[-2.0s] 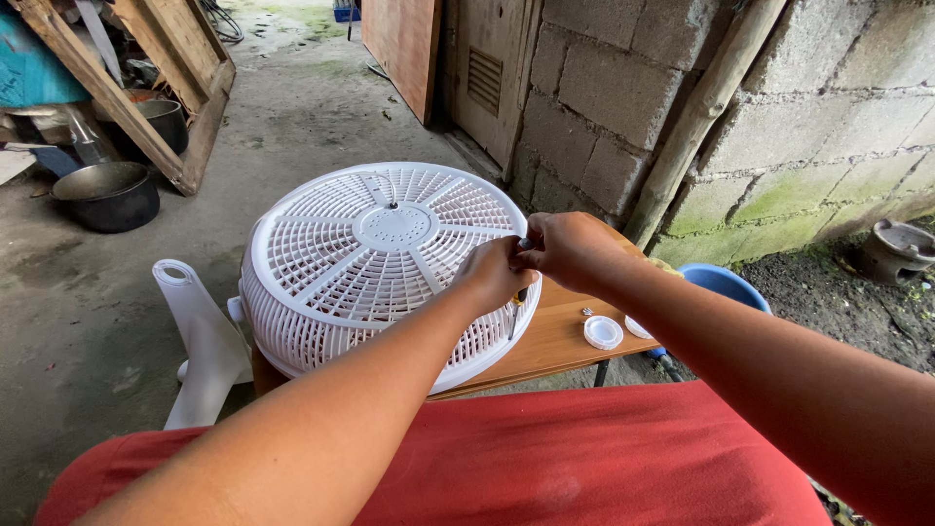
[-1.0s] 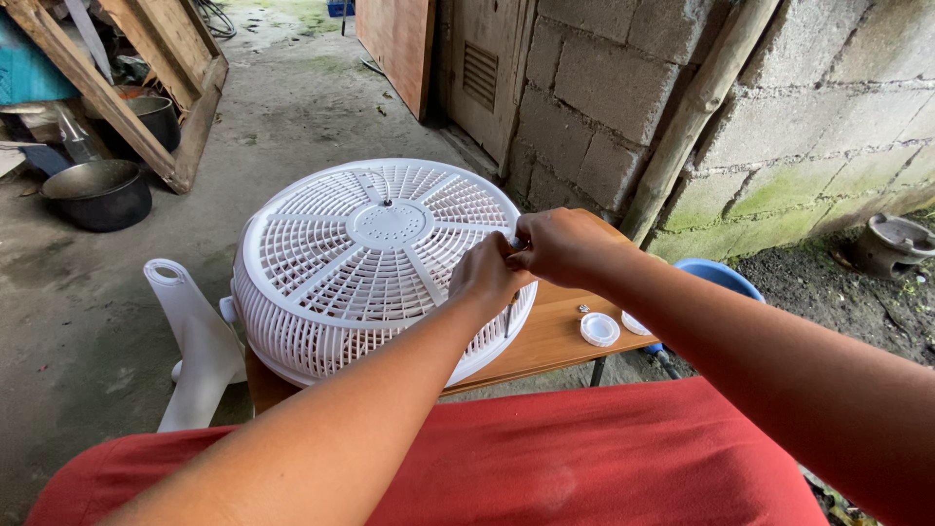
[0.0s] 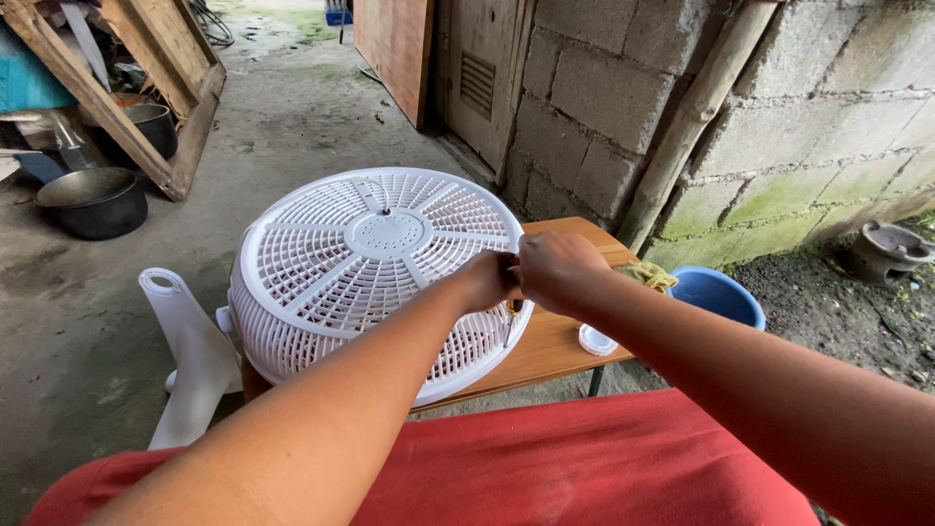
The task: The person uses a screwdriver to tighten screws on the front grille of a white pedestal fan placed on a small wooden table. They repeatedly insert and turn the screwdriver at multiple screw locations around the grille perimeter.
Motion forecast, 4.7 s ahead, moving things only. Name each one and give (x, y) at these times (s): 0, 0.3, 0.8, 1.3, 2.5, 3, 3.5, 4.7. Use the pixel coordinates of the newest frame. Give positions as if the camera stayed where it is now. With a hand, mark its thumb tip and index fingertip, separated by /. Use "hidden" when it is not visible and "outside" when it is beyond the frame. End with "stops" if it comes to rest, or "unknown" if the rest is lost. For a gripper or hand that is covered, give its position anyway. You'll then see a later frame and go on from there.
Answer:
screwdriver with yellow and black handle: (516, 302) (514, 304) (522, 282) (526, 295) (516, 301) (514, 301) stops
left hand: (528, 282)/(522, 276) (545, 291)/(529, 279) (552, 281)/(524, 280) (551, 285)/(523, 280) (536, 287)/(519, 281) (545, 284)/(521, 271) (529, 290)/(521, 273) (548, 269)/(513, 255)
right hand: (530, 279)/(543, 272) (521, 283)/(526, 267) (532, 277)/(526, 257) (524, 284)/(533, 270) (510, 275)/(536, 267) (512, 277)/(525, 266) (519, 269)/(541, 270) (521, 267)/(520, 252)

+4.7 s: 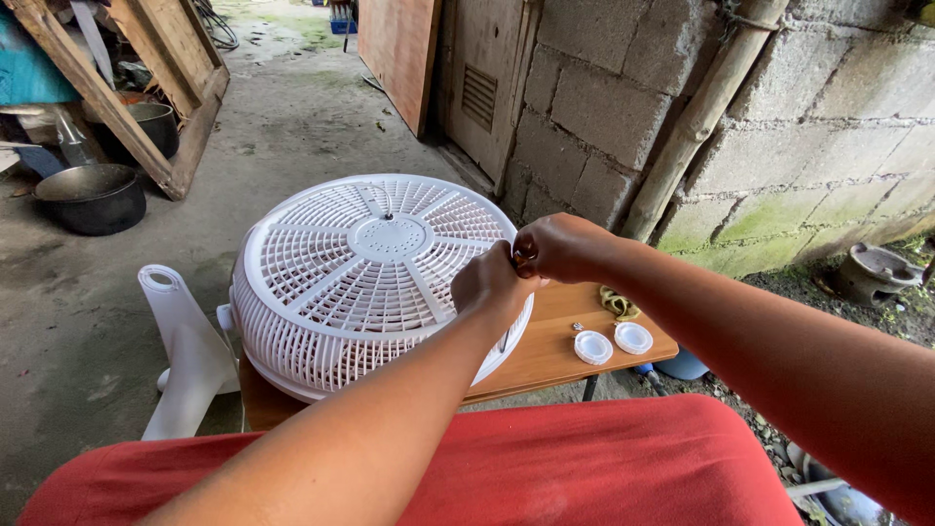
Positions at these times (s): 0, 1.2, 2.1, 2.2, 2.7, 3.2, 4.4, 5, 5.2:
left hand: (548, 278)/(514, 264) (546, 286)/(519, 277) (537, 280)/(518, 278) (539, 277)/(521, 275) (537, 284)/(519, 276) (532, 284)/(518, 278) (542, 298)/(520, 290) (528, 300)/(516, 280) (533, 293)/(519, 291)
right hand: (522, 276)/(521, 261) (510, 271)/(543, 279) (524, 274)/(519, 266) (522, 269)/(519, 261) (514, 269)/(528, 265) (511, 265)/(531, 264) (519, 285)/(521, 275) (527, 283)/(532, 271) (504, 276)/(531, 273)

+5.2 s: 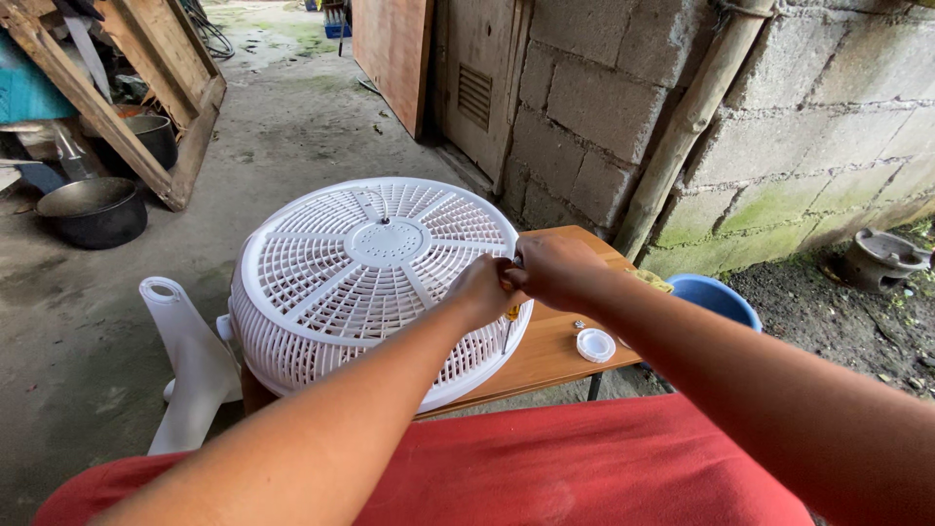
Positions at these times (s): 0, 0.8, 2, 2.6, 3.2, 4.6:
screwdriver with yellow and black handle: (513, 310) (515, 314) (530, 276) (587, 289) (557, 332) hidden
left hand: (532, 292)/(518, 290) (536, 310)/(516, 289) (551, 261)/(532, 245) (546, 312)/(542, 290) (528, 356)/(535, 318) (423, 334)/(414, 281)
right hand: (501, 276)/(528, 272) (506, 286)/(525, 276) (526, 240)/(553, 248) (593, 291)/(599, 306) (557, 355)/(586, 349) (512, 318)/(539, 268)

